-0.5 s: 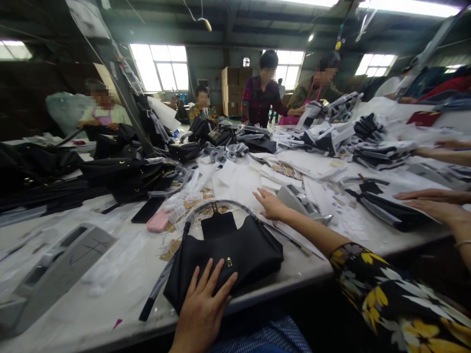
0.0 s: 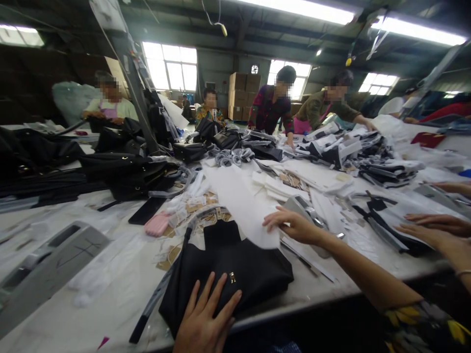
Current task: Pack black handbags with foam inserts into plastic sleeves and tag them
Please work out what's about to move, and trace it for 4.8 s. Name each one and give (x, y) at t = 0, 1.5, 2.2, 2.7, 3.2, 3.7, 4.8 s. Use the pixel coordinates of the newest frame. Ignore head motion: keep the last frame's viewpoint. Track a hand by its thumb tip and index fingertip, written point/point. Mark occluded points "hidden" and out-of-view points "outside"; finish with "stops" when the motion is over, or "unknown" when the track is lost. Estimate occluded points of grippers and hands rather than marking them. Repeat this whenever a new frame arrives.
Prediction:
black handbag: (227, 273) (213, 280) (220, 282) (225, 276) stops
thin white wrapping sheet: (241, 201) (218, 276) (230, 271) (227, 272) (230, 270) (230, 270) (225, 266)
left hand: (222, 310)/(241, 291) (226, 318)/(238, 296) (221, 321)/(234, 301) (228, 344)/(237, 320) (223, 294)/(225, 269) (223, 296)/(228, 277) (216, 302)/(224, 275)
right hand: (276, 224)/(267, 230) (239, 316)/(219, 291) (228, 302)/(218, 282) (233, 288)/(220, 269) (240, 279)/(232, 269) (245, 287)/(230, 283) (243, 288)/(226, 263)

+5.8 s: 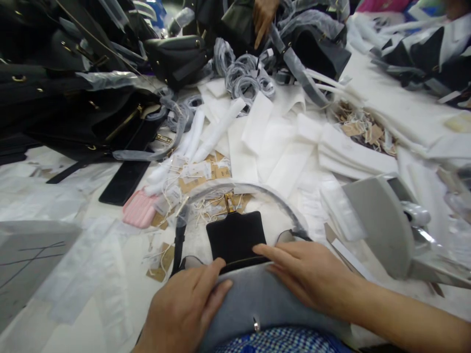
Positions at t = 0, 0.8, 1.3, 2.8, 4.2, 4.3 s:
black handbag: (247, 294) (249, 305) (249, 305) (239, 299) (242, 287) (242, 287)
thin white wrapping sheet: (250, 304) (251, 316) (260, 314) stops
rectangular white foam pad: (257, 123) (257, 123) (257, 123) (257, 123) (272, 87) (253, 133)
left hand: (226, 287)/(223, 267) (255, 343)/(259, 295) (258, 343)/(261, 298) outside outside/(267, 352) outside/(268, 352)
right hand: (274, 266)/(255, 251) (265, 255)/(244, 236) (231, 230)/(227, 220) (254, 317)/(254, 311) (261, 126)/(266, 117) (279, 162)/(276, 148)

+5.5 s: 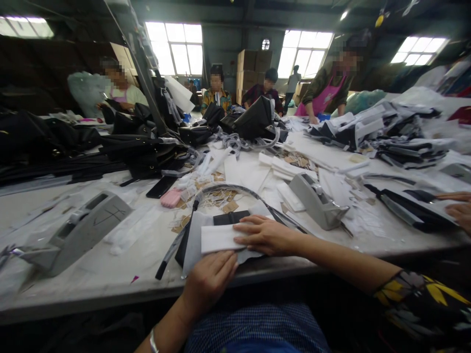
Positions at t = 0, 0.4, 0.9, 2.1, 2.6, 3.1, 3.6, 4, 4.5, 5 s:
black handbag: (230, 237) (230, 237) (230, 237) (237, 241) (233, 242) (233, 242) (230, 242) (228, 234) (222, 223) (223, 224)
thin white wrapping sheet: (221, 235) (221, 235) (221, 235) (200, 235) (196, 244) (196, 244) (193, 246) (186, 248) (183, 234) (182, 235)
rectangular white foam pad: (231, 236) (237, 237) (226, 228) (253, 231) (240, 235) (244, 236) (242, 238) (230, 225) (220, 211) (220, 211)
narrow white foam insert: hidden hidden (212, 159) (292, 241) hidden hidden hidden (265, 217) (244, 212) (244, 213)
long translucent wrapping strip: hidden hidden hidden hidden hidden hidden hidden hidden (289, 202) (267, 269)
left hand: (234, 265)/(240, 258) (248, 261)/(249, 233) (245, 255)/(249, 237) (243, 249)/(247, 228) (233, 250)/(248, 235) (243, 252)/(260, 236) (241, 255)/(257, 238) (235, 245)/(236, 223) (223, 236)/(220, 211) (224, 235)/(221, 210)
right hand: (250, 250)/(235, 243) (245, 221)/(242, 226) (217, 169)/(211, 165) (266, 264)/(257, 257) (272, 253)/(261, 244) (296, 247)/(289, 241) (284, 244)/(279, 237) (278, 214)/(272, 212) (269, 221)/(268, 223) (264, 239)/(261, 229)

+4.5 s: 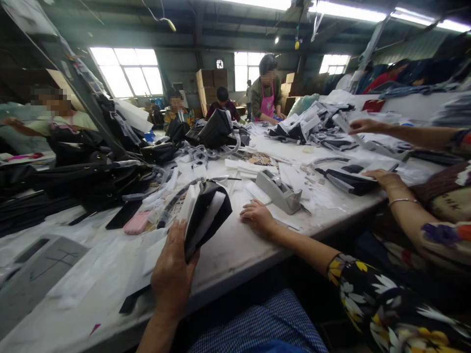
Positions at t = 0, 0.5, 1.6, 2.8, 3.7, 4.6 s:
black handbag: (190, 233) (191, 234) (191, 233) (200, 253) (200, 246) (200, 246)
thin white wrapping sheet: (147, 257) (147, 258) (145, 257) (156, 268) (155, 255) (155, 255)
rectangular white foam pad: (180, 221) (181, 221) (182, 222) (205, 247) (204, 241) (204, 241)
long translucent wrapping strip: (254, 198) (242, 266) hidden (231, 206) (229, 211) (242, 252)
left hand: (192, 246)/(181, 221) (193, 245)/(181, 220) (191, 247)/(184, 223) (213, 266)/(229, 246) (206, 260)/(224, 242) (236, 264)/(237, 239)
right hand: (240, 220)/(239, 222) (236, 238)/(232, 230) unknown

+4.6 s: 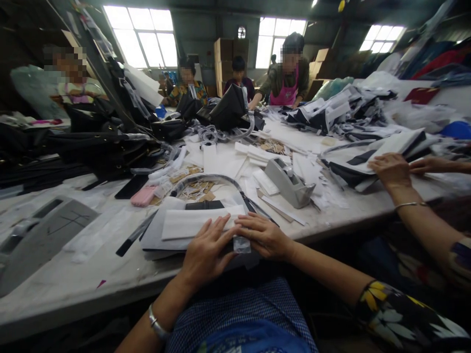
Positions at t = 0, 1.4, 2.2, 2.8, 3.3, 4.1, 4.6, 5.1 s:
long translucent wrapping strip: (241, 238) (245, 242) (245, 247) (245, 258) stops
left hand: (233, 249)/(238, 225) (230, 249)/(244, 231) (229, 245)/(242, 229) (229, 242)/(242, 229) (229, 243)/(242, 230) (236, 248)/(239, 229) (234, 239)/(239, 228) (232, 240)/(240, 231)
right hand: (249, 241)/(234, 232) (265, 262)/(256, 251) (253, 263)/(246, 264) (253, 281)/(248, 283) (256, 284)/(252, 282) (247, 244)/(238, 244) (247, 249)/(242, 243) (256, 242)/(244, 238)

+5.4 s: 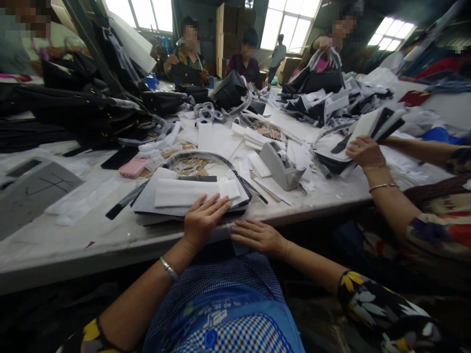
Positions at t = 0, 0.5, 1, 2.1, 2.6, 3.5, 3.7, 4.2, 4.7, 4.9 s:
long translucent wrapping strip: (237, 227) (233, 238) (233, 197) (231, 193) (232, 195) (232, 191) (232, 191) (230, 192) (226, 190) (227, 198)
piece of clear tape: hidden hidden hidden hidden (290, 158) (307, 166) (306, 179) (300, 186) (228, 192) (227, 197)
right hand: (247, 241)/(234, 238) (238, 255)/(229, 254) (244, 205)/(228, 205) (226, 187)/(228, 182) (289, 155)/(290, 161) (313, 157)/(311, 164) (306, 173)/(306, 178) (302, 183)/(301, 186) (233, 196)/(235, 196) (229, 196)/(229, 196)

